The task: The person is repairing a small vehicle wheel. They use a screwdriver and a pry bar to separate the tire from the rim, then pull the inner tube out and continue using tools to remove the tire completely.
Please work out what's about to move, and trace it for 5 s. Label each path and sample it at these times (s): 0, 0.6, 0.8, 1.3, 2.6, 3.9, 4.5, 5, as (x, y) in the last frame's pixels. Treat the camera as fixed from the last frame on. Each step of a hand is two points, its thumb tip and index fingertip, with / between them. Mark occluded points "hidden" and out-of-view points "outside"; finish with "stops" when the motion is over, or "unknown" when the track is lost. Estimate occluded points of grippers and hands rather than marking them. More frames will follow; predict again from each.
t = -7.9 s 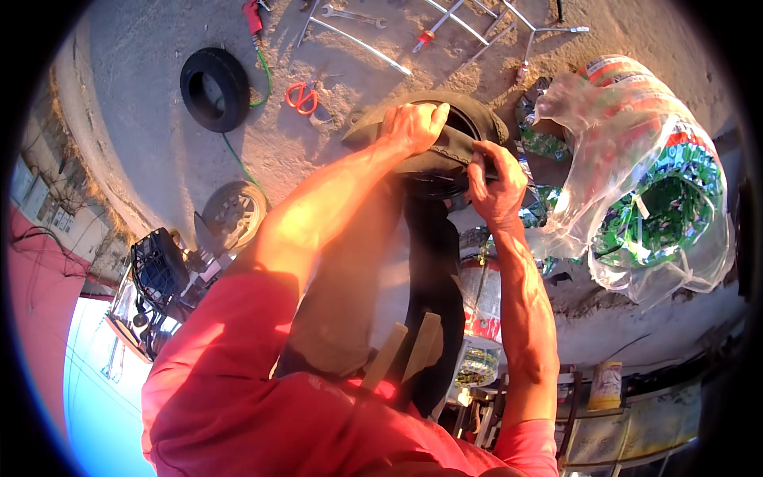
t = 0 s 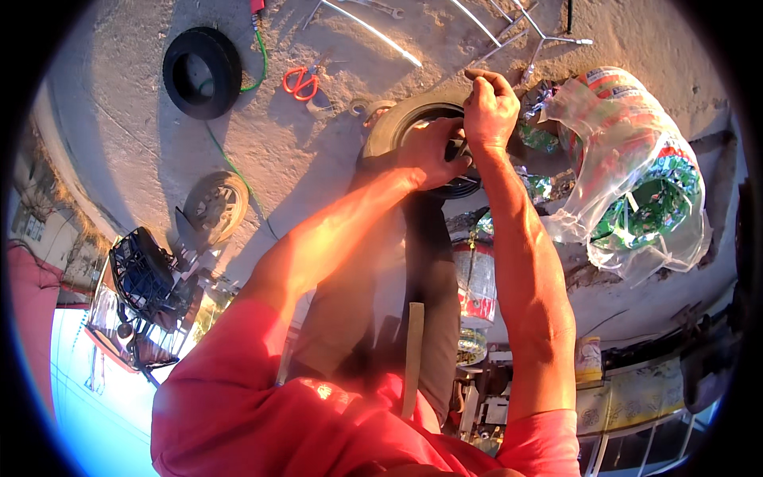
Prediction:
small wheel with worn black tire: (427, 145) (437, 151) (454, 154) (460, 149) (461, 154) (453, 152) (455, 148) (462, 148)
metal pry bar with red grip: hidden (464, 110) (459, 124) (441, 107) (455, 137) (465, 111) (474, 104) (464, 104)
screwdriver with dark handle: (463, 141) (485, 172) (491, 182) (501, 210) (489, 157) (482, 155) (487, 147) (490, 180)
left hand: (470, 157)/(464, 134) (481, 114)/(471, 114) (480, 119)/(466, 122) (469, 109)/(457, 108) (479, 135)/(466, 137) (475, 117)/(464, 117) (481, 116)/(469, 118) (477, 108)/(463, 110)
right hand: (479, 83)/(468, 77) (498, 113)/(495, 101) (488, 179)/(502, 173) (509, 222)/(511, 214) (499, 151)/(490, 148) (495, 94)/(488, 97) (502, 91)/(497, 90) (488, 192)/(494, 174)

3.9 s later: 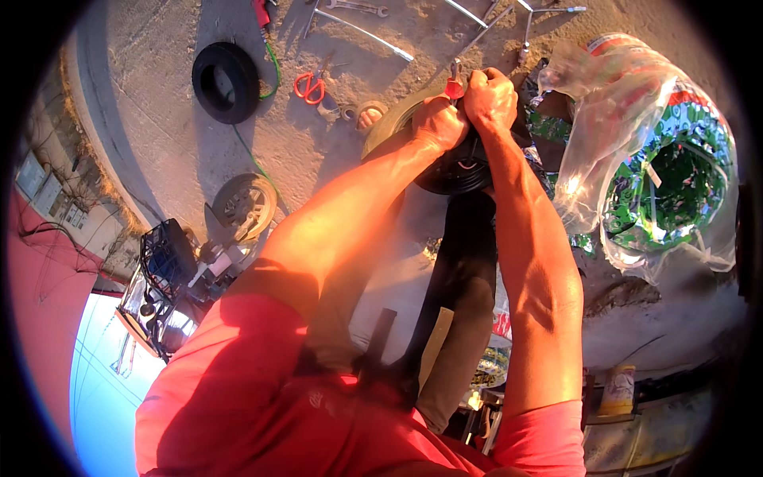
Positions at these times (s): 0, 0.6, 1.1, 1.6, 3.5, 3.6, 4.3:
metal pry bar with red grip: (453, 98) (462, 90) (450, 90) (446, 92) (439, 106) stops
screwdriver with dark handle: (473, 141) (479, 132) (482, 167) (435, 170) (485, 174) (481, 173) (462, 108)
right hand: (475, 72)/(473, 79) (484, 69)/(483, 71) (480, 179)/(488, 160) (426, 180)/(436, 160) (493, 175)/(488, 163) (492, 172)/(484, 158) (462, 100)/(465, 102)

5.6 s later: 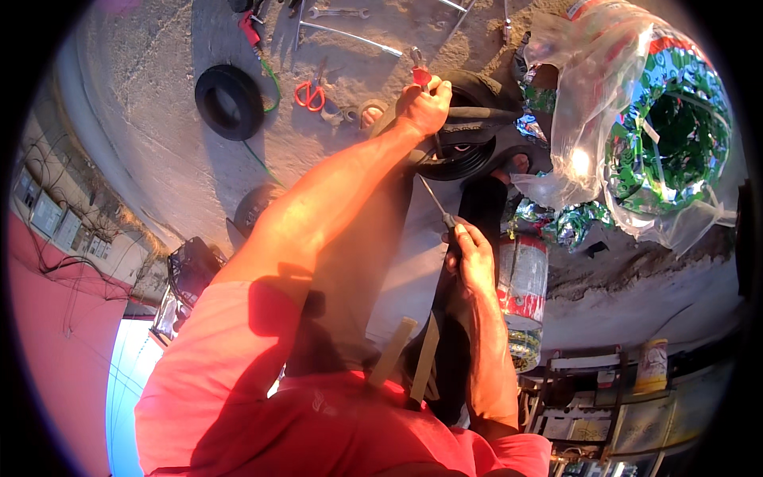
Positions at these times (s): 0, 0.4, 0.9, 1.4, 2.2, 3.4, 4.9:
metal pry bar with red grip: (427, 103) (426, 109) (435, 114) (423, 102) (415, 102) (469, 176) (470, 119)
screwdriver with dark handle: (445, 215) (430, 203) (413, 175) (405, 162) (397, 155) hidden (465, 217)
left hand: (447, 85)/(439, 95) (447, 91)/(440, 99) (456, 100)/(448, 108) (445, 84)/(439, 97) (439, 86)/(435, 100) (487, 172)/(479, 168) (486, 124)/(471, 123)
right hand: (458, 226)/(450, 223) (434, 208)/(421, 207) (411, 175)/(382, 163) (385, 148)/(374, 155) (379, 139)/(366, 141) (398, 178)/(381, 179) (465, 227)/(468, 220)

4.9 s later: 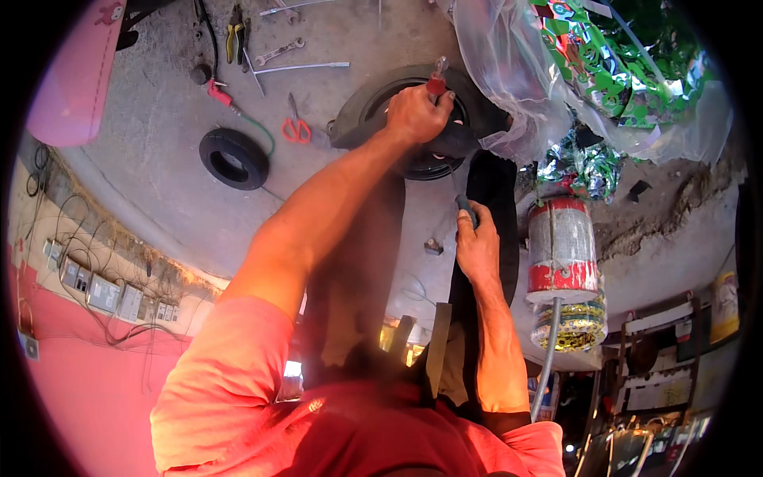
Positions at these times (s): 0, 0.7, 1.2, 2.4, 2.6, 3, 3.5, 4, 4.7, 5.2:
small wheel with worn black tire: (422, 122) (413, 125) (419, 119) (399, 129) (403, 129) (396, 124) (391, 124) (386, 132) (409, 119) (385, 122)
metal pry bar with red grip: (432, 98) (418, 104) (427, 77) (379, 87) (345, 101) (313, 197) (346, 186) (345, 117) (384, 81) (326, 152)
screwdriver with dark handle: (463, 202) (459, 166) hidden (421, 98) (421, 94) (420, 87) (421, 89) (419, 114) (423, 81) (424, 73)
left hand: (449, 96)/(437, 102) (442, 105)/(431, 112) (444, 79)/(436, 87) (400, 77)/(393, 77) (369, 94)/(382, 104) (323, 190)/(342, 183) (359, 223)/(362, 219) (362, 97)/(363, 118) (378, 21)/(374, 42) (296, 152)/(309, 150)
right hand: (463, 212)/(470, 203) (448, 165)/(465, 159) (433, 120)/(444, 119) (411, 96)/(422, 91) (411, 92)/(421, 89) (411, 86)/(420, 85) (412, 88)/(418, 86) (413, 107)/(416, 104) (414, 77)/(419, 76) (416, 66)/(423, 65)

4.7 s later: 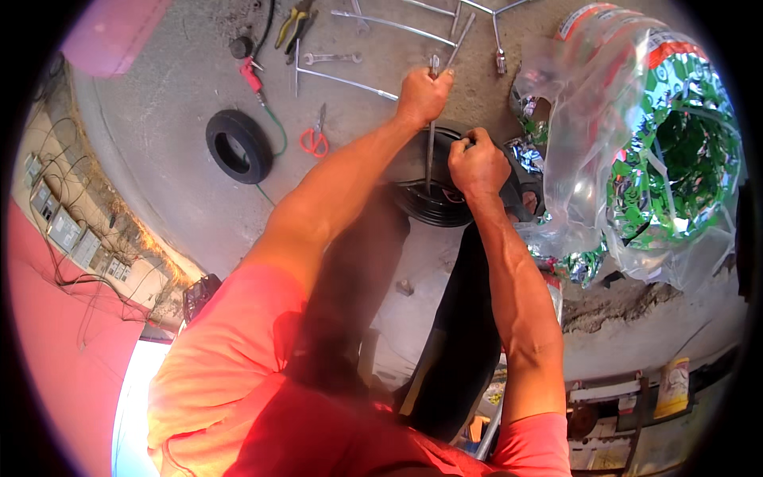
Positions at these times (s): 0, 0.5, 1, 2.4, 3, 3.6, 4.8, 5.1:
small wheel with worn black tire: (444, 174) (426, 173) (422, 177) (415, 177) (416, 171) (406, 175) (406, 183) (419, 175)
metal pry bar with red grip: (432, 129) (362, 184) (366, 222) (385, 224) (384, 213) (357, 205) (380, 158) (402, 145)
screwdriver with dark handle: (469, 143) (473, 136) (478, 140) (435, 155) (432, 145) (429, 144) (442, 178) (452, 165)
left hand: (450, 70)/(435, 86) (334, 174)/(344, 175) (356, 235)/(358, 230) (390, 236)/(388, 224) (390, 229)/(383, 209) (312, 185)/(342, 188) (408, 102)/(401, 117) (430, 72)/(420, 83)
right hand: (463, 137)/(466, 136) (469, 128)/(474, 127) (471, 134)/(475, 135) (429, 155)/(433, 155) (429, 144)/(433, 142) (425, 143)/(429, 141) (436, 166)/(438, 166) (444, 158)/(445, 155)

